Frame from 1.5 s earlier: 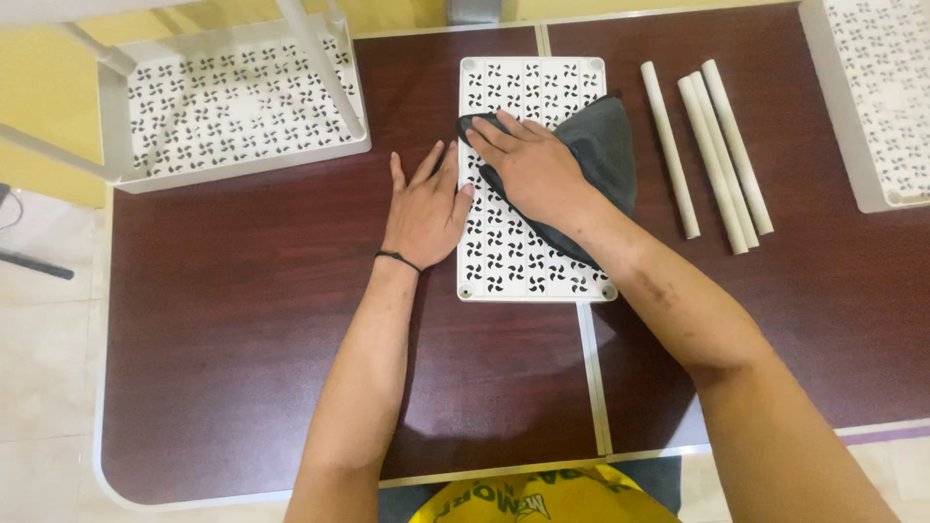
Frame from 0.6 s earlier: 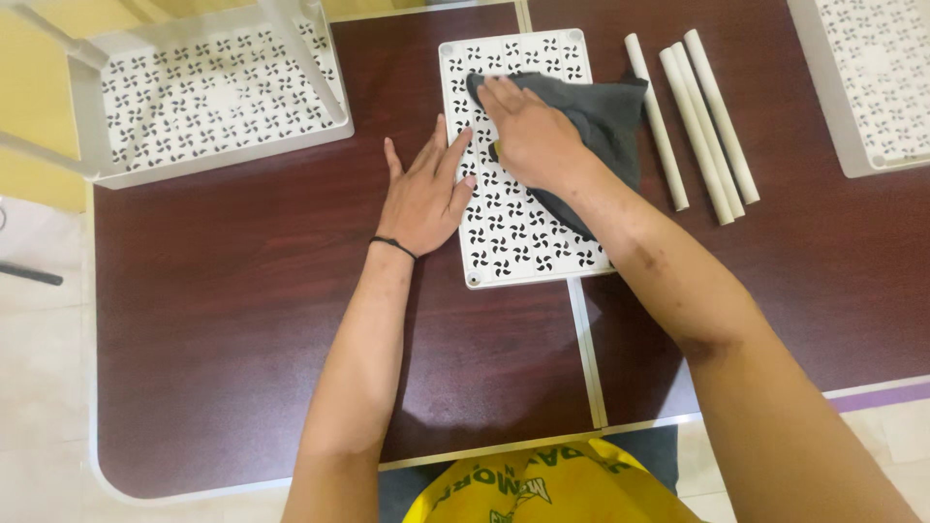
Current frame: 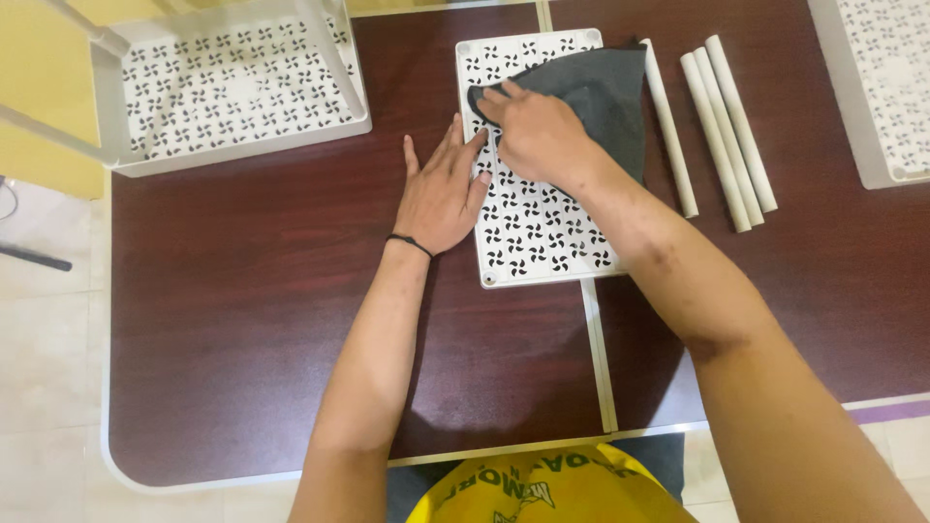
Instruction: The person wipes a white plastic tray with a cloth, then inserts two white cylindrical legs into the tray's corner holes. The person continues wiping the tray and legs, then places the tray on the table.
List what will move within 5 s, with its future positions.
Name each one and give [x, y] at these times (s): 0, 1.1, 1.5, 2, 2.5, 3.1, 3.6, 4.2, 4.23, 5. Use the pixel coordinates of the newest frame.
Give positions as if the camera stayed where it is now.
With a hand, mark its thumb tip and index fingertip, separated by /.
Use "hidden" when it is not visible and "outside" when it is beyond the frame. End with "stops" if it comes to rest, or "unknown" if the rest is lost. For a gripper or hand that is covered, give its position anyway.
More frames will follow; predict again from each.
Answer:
dark gray cloth: [584, 113] [572, 89] [572, 85] [581, 87] [580, 85] [582, 84] [583, 90] [584, 89] [585, 86] [577, 91]
left hand: [484, 175]/[479, 132] [486, 174]/[462, 122] [494, 181]/[465, 126] [495, 176]/[470, 145] [487, 172]/[475, 142] [486, 180]/[473, 149] [488, 179]/[477, 125] [487, 183]/[482, 132] [487, 182]/[482, 130] [485, 173]/[470, 126]
right hand: [513, 142]/[486, 103] [500, 87]/[460, 74] [492, 80]/[456, 47] [508, 91]/[461, 63] [470, 72]/[466, 27] [508, 99]/[467, 46] [509, 95]/[483, 69] [530, 100]/[488, 69] [527, 97]/[485, 63] [518, 145]/[478, 101]

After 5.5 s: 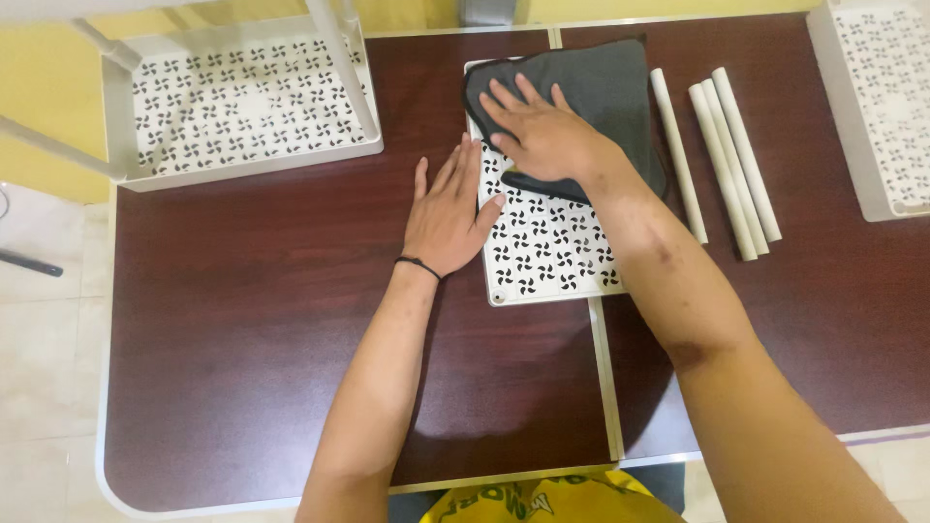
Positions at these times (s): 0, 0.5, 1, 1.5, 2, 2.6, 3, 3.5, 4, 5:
white perforated plastic tray: [549, 182] [548, 179] [555, 185] [550, 196] [548, 201] [553, 204] [550, 205] [550, 207] [553, 213] [548, 215]
dark gray cloth: [578, 116] [582, 112] [590, 131] [594, 137] [582, 119] [580, 117] [588, 115] [589, 124] [588, 132] [578, 132]
left hand: [501, 196]/[476, 138] [495, 186]/[481, 139] [502, 192]/[482, 135] [504, 211]/[483, 154] [513, 221]/[482, 164] [516, 230]/[482, 148] [519, 234]/[484, 151] [518, 230]/[488, 152] [522, 238]/[492, 159] [522, 239]/[486, 152]
right hand: [500, 138]/[487, 95] [503, 159]/[501, 111] [511, 153]/[499, 131] [523, 162]/[529, 113] [493, 128]/[484, 82] [502, 154]/[514, 65] [498, 89]/[513, 70] [510, 118]/[514, 78] [536, 170]/[529, 84] [499, 116]/[524, 83]

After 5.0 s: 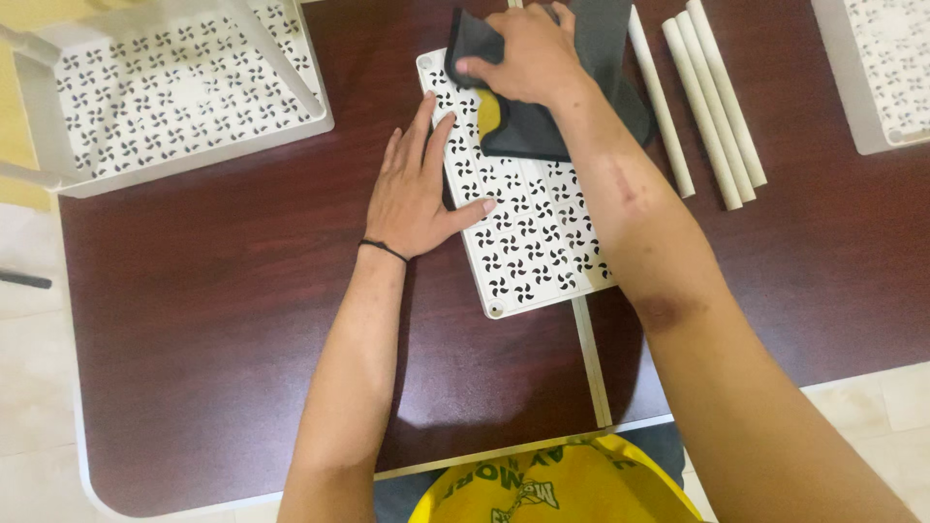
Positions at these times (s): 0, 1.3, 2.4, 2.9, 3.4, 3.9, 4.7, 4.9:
dark gray cloth: [552, 80] [568, 94] [569, 87] [581, 106] [587, 111] [597, 101] [587, 96] [588, 99]
left hand: [494, 204]/[448, 112] [486, 170]/[466, 115] [545, 218]/[469, 111] [548, 220]/[470, 111] [548, 225]/[474, 106] stops
right hand: [463, 69]/[488, 27] [558, 139]/[515, 119] [493, 96]/[489, 39] [546, 126]/[517, 76] [527, 132]/[525, 82] [553, 151]/[540, 106] [538, 91]/[537, 45] [539, 97]/[536, 57]

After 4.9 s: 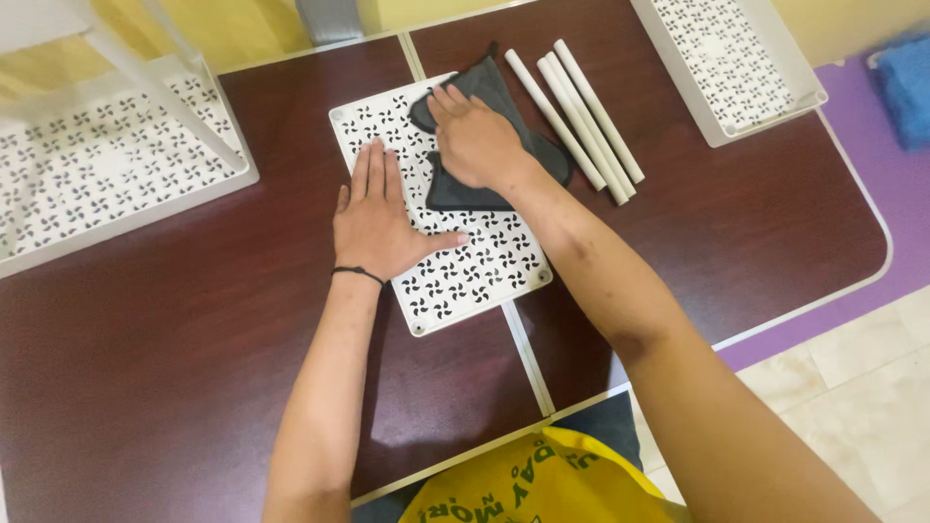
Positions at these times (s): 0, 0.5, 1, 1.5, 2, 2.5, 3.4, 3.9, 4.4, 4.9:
white perforated plastic tray: [439, 203] [437, 205] [438, 202] [436, 199] [440, 203] [434, 200] [422, 197] [418, 189] stops
dark gray cloth: [485, 135] [487, 127] [486, 132] [490, 141] [517, 184] [489, 125] [500, 172] [494, 167] [513, 193] [498, 184]
left hand: [467, 245]/[382, 150] [465, 251]/[401, 155] [467, 252]/[402, 155] [467, 253]/[404, 156] [460, 252]/[401, 153] [459, 248]/[392, 150] [441, 255]/[387, 146] [447, 253]/[389, 152] [447, 259]/[387, 143] [450, 256]/[383, 142]
right hand: [443, 138]/[435, 105] [443, 122]/[443, 81] [435, 117]/[441, 77] [439, 138]/[441, 105] [478, 200]/[470, 167] [442, 124]/[438, 95] [451, 200]/[442, 156] [434, 145]/[440, 106] [466, 179]/[457, 148] [447, 149]/[435, 120]

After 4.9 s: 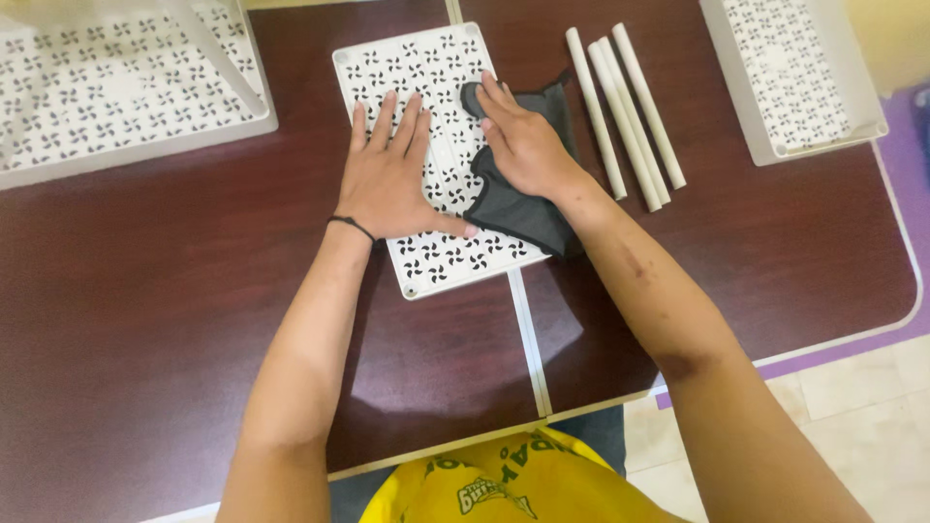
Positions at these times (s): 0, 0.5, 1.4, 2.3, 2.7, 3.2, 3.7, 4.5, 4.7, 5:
white perforated plastic tray: [442, 161] [429, 159] [426, 154] [430, 151] [431, 151] [433, 151] [432, 150] [433, 145] [431, 139] [433, 148]
dark gray cloth: [530, 171] [544, 207] [532, 180] [528, 154] [544, 186] [525, 159] [512, 168] [509, 172] [485, 123] [488, 121]
left hand: [470, 241]/[416, 110] [429, 151]/[413, 104] [426, 151]/[412, 102] [407, 137]/[402, 97] [406, 138]/[405, 102] [395, 135]/[397, 104] [381, 129]/[356, 88] [377, 122]/[354, 87] [374, 121]/[352, 90] [370, 119]/[350, 86]
right hand: [483, 126]/[474, 94] [510, 199]/[489, 165] [472, 164]/[467, 120] [443, 142]/[432, 99] [474, 223]/[460, 183] [449, 154]/[437, 111] [417, 168]/[422, 119] [438, 178]/[431, 141] [421, 106]/[407, 63] [424, 110]/[406, 71]

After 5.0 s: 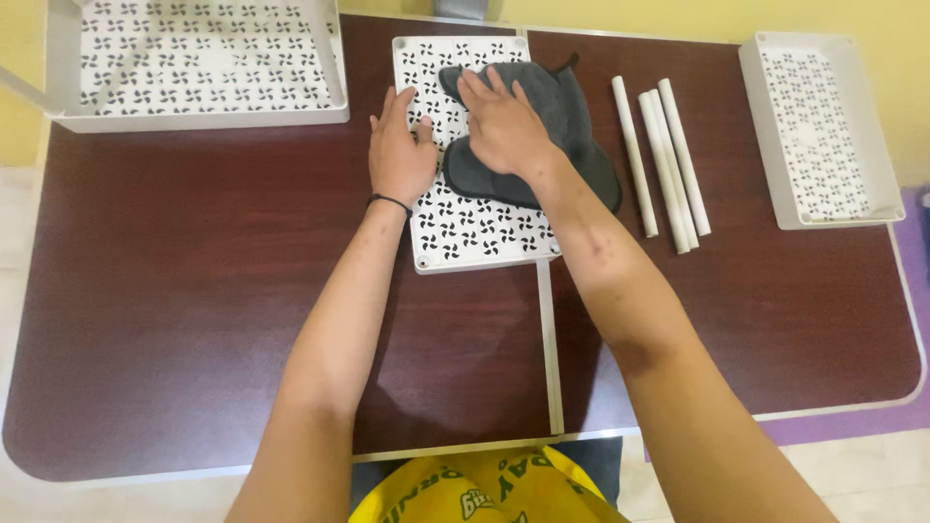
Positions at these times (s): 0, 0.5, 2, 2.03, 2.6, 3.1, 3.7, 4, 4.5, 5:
white perforated plastic tray: [477, 154] [475, 150] [493, 150] [494, 150] [502, 155] [505, 159] stops
dark gray cloth: [532, 137] [549, 178] [562, 177] [561, 175] [560, 176] [570, 202] [571, 214] [562, 209] [557, 194] [556, 204]
left hand: [424, 118]/[410, 87] [415, 120]/[412, 89] [428, 130]/[429, 93] [430, 130]/[430, 93] [439, 132]/[440, 96] [442, 135]/[443, 100] [440, 135]/[441, 98] [441, 138]/[440, 100] [441, 138]/[441, 105] [445, 149]/[443, 111]
right hand: [474, 117]/[464, 81] [484, 189]/[460, 151] [488, 226]/[487, 181] [491, 220]/[491, 177] [493, 184]/[464, 151] [504, 228]/[497, 190] [492, 236]/[490, 198] [492, 212]/[475, 168] [476, 173]/[467, 123] [477, 175]/[472, 131]

